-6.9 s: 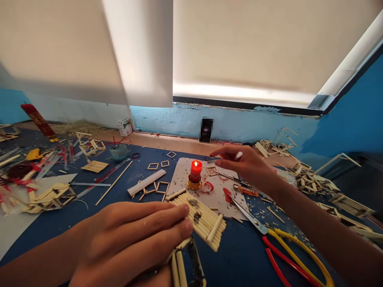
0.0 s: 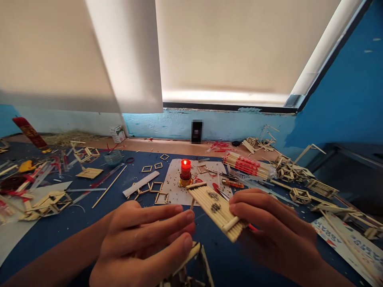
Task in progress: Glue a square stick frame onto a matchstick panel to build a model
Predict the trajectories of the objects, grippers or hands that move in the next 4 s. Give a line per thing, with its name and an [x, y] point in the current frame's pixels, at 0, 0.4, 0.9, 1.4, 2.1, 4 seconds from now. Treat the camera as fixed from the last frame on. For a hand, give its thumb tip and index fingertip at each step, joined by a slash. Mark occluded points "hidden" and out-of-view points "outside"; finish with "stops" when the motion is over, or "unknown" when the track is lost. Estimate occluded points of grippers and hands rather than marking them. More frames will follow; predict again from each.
wooden stick panel with upright arm: [218, 210] [217, 197] [215, 194] [222, 182] [225, 183] hidden
cube-shaped stick frame: [191, 269] [203, 263] [206, 263] [213, 256] [206, 243] hidden
left hand: [172, 244]/[195, 245] [190, 248]/[205, 242] [181, 248]/[209, 231] [194, 241]/[224, 227] outside/[216, 234] unknown
right hand: [237, 217]/[230, 213] [233, 204]/[229, 205] [229, 200]/[227, 202] [232, 186]/[232, 190] [238, 195]/[239, 200] [267, 236]/[262, 228]

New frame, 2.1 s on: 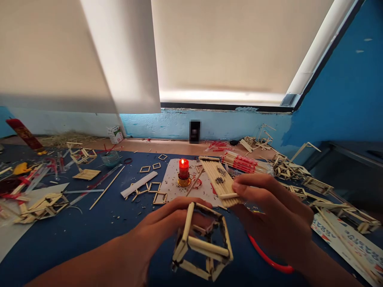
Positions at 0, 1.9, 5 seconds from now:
wooden stick panel with upright arm: [221, 182] hidden [201, 250]
cube-shaped stick frame: [202, 241] hidden [161, 251]
scissors with red and yellow handles: [254, 231] [248, 214] [270, 227]
right hand: [233, 193]/[234, 198] [264, 233]/[259, 226] [268, 242]/[277, 234]

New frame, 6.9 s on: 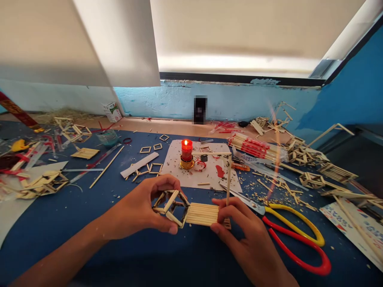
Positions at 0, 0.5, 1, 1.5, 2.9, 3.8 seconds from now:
wooden stick panel with upright arm: [205, 214] [198, 199] [193, 199] [193, 204] [189, 206] [189, 206]
cube-shaped stick frame: [171, 207] [171, 198] [179, 185] [185, 190] [191, 184] [190, 183]
left hand: [181, 236]/[178, 197] [183, 222]/[181, 183] [186, 199]/[188, 167] [192, 200]/[194, 175] [197, 201]/[198, 180] [197, 200]/[195, 167]
right hand: [215, 221]/[219, 229] [209, 204]/[211, 210] [200, 203]/[201, 209] [195, 208]/[193, 212] [189, 174]/[182, 170] [190, 174]/[181, 165]

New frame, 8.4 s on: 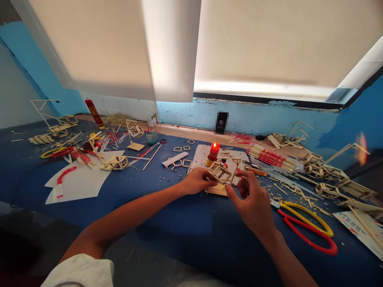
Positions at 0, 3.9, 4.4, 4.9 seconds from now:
right hand: [226, 184]/[234, 177] [240, 184]/[236, 179] [236, 163]/[233, 148] [228, 160]/[222, 152]

